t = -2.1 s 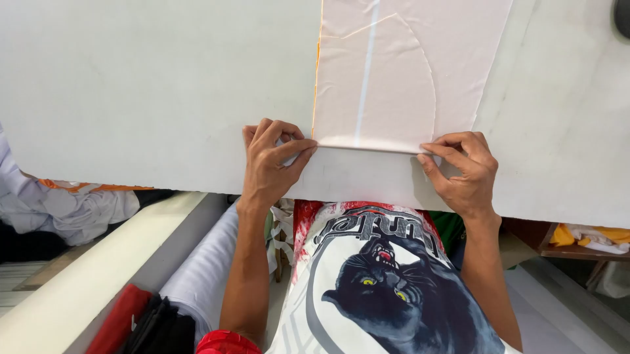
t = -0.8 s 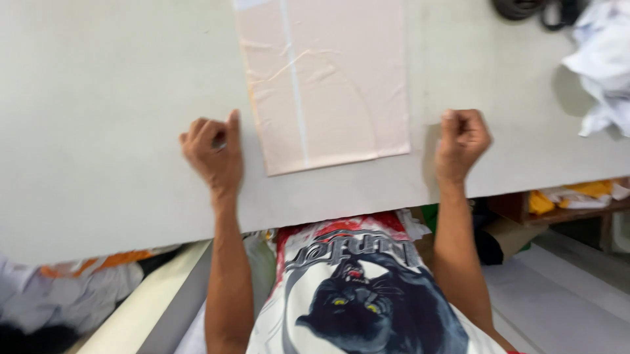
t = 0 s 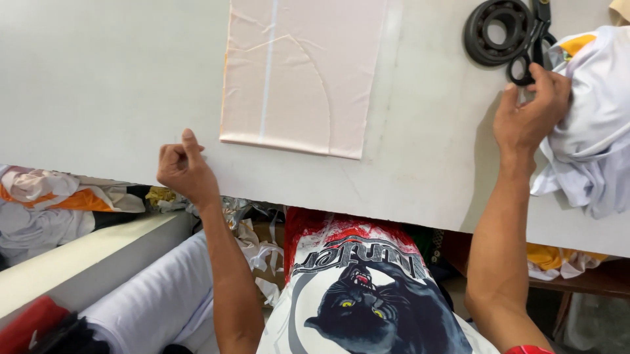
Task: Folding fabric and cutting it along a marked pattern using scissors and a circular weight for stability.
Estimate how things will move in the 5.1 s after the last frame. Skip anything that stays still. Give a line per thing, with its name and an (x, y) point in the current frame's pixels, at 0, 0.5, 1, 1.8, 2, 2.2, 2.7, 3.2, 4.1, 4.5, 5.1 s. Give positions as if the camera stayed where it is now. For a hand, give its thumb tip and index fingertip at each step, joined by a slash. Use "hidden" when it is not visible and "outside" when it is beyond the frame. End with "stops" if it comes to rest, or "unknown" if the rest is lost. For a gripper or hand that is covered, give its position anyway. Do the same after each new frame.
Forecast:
black ball bearing weight: (498, 31) (498, 31) (492, 33) (282, 101) (273, 105) stops
black tailor's scissors: (537, 29) (537, 29) (537, 29) (537, 29) (537, 29) (537, 29) (537, 29) (537, 29) (508, 54) (464, 121) (327, 240)
left hand: (185, 130)/(200, 154) (191, 128)/(207, 156) (189, 129)/(201, 145) (193, 130)/(198, 153) (188, 130)/(193, 157) (190, 131)/(193, 158) (192, 130)/(196, 156) (194, 126)/(213, 148) (184, 132)/(212, 152) (162, 123)/(171, 146) (147, 64)/(140, 100)
right hand: (514, 86)/(531, 66) (475, 107)/(490, 86) (463, 55)/outside (261, 135)/(251, 70) (250, 137)/(240, 76) (252, 139)/(241, 79) (312, 81)/(328, 49) (484, 84)/(505, 65) (474, 90)/(521, 52) (438, 166)/(471, 138) (319, 290)/(338, 259)

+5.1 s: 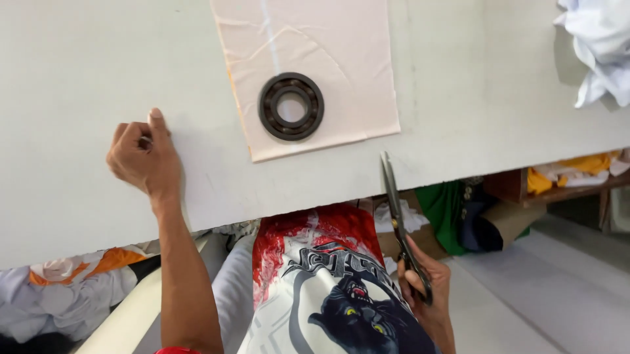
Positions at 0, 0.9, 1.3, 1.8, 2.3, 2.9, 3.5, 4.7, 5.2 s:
black tailor's scissors: (400, 224) (383, 195) (380, 193) (381, 187) (382, 182) (381, 171) (382, 164) (383, 141) (382, 135)
left hand: (153, 109)/(160, 149) (163, 111)/(163, 148) (163, 111)/(164, 147) (165, 110)/(167, 145) (165, 108)/(165, 144) (165, 109)/(165, 143) (166, 105)/(165, 142) (165, 110)/(163, 143) (166, 111)/(163, 142)
right hand: (406, 273)/(409, 236) (384, 243)/(390, 208) (381, 242)/(390, 209) (381, 238)/(390, 204) (386, 235)/(392, 202) (389, 226)/(394, 194) (387, 221)/(394, 187) (396, 203)/(401, 166) (399, 194)/(401, 160)

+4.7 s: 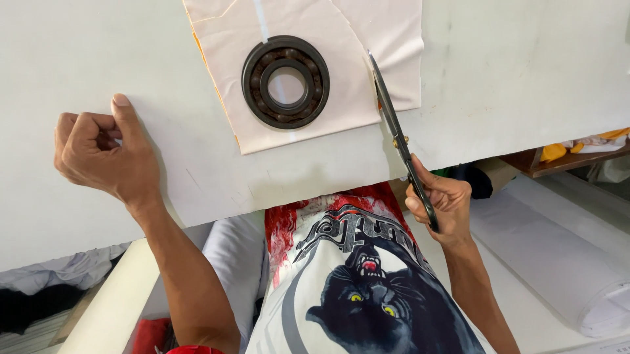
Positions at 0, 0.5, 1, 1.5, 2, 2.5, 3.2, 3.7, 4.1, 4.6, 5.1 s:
black tailor's scissors: (401, 143) (401, 135) (404, 128) (406, 116) (406, 105) (403, 92) (403, 80) (402, 68) (398, 56) (395, 47) (393, 37)
right hand: (405, 201)/(414, 159) (409, 190)/(416, 152) (417, 182)/(420, 145) (423, 168)/(423, 132) (423, 163)/(425, 117) (430, 143)/(423, 107) (429, 140)/(425, 91) (433, 125)/(425, 79) (432, 114)/(422, 67) (430, 108)/(420, 55) (432, 97)/(419, 45)

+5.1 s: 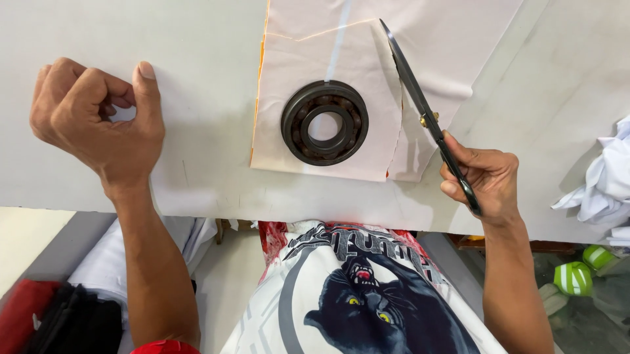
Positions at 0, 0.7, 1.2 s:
black tailor's scissors: (428, 118) (428, 106) (427, 101)
right hand: (438, 182)/(447, 136) (440, 173)/(447, 123) (437, 168)/(445, 119)

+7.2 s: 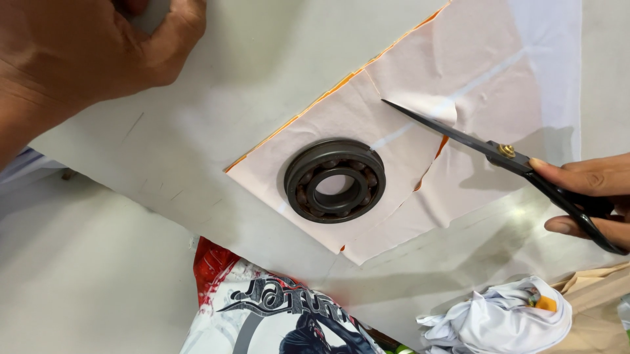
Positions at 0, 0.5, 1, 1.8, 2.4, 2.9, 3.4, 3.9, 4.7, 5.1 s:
folded pale pink fabric: (423, 138) (423, 138) (423, 138) (423, 138) (436, 132) (437, 126) (440, 128) (439, 128) (443, 125) (444, 121)
black tailor's scissors: (504, 155) (509, 158) (503, 177) (454, 191) (447, 187) (483, 203) (474, 195) (456, 197) (443, 196) (445, 194)
right hand: (549, 226)/(531, 158) (556, 230)/(538, 160) (541, 252)/(526, 180) (457, 263)/(475, 203) (445, 257)/(466, 201) (509, 284)/(505, 207) (493, 265)/(496, 200) (468, 265)/(479, 206) (446, 263)/(464, 205) (449, 264)/(466, 200)

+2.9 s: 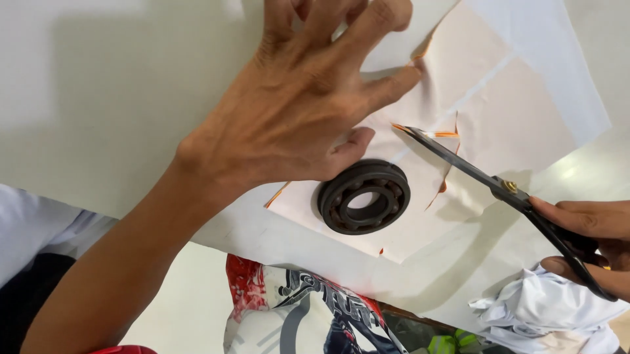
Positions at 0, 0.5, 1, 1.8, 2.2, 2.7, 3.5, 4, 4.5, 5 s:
folded pale pink fabric: (448, 120) (451, 123) (449, 125) (451, 124) (450, 122) (448, 116) (389, 213) stops
black tailor's scissors: (506, 191) (495, 185) (477, 190) (463, 192) (464, 191) (462, 185) (518, 264) outside (490, 312) (488, 285)
pale pink fabric offcut: hidden hidden hidden hidden hidden hidden (515, 144) (505, 172) (251, 270) hidden
left hand: (362, 113)/(404, 70) (361, 100)/(404, 65) (355, 95)/(399, 65) (358, 100)/(405, 59) (355, 93)/(406, 55) (352, 90)/(403, 50) (493, 184)/(619, 44) (513, 227)/(564, 220) (251, 282)/(258, 271) (260, 319)/(248, 314)
right hand: (546, 266)/(528, 192) (526, 250)/(517, 188) (500, 254)/(500, 197) (476, 256)/(485, 199) (479, 257)/(485, 194) (478, 252)/(483, 192) (482, 324)/(520, 289) outside (453, 325)/(482, 321) (444, 298)/(471, 299)

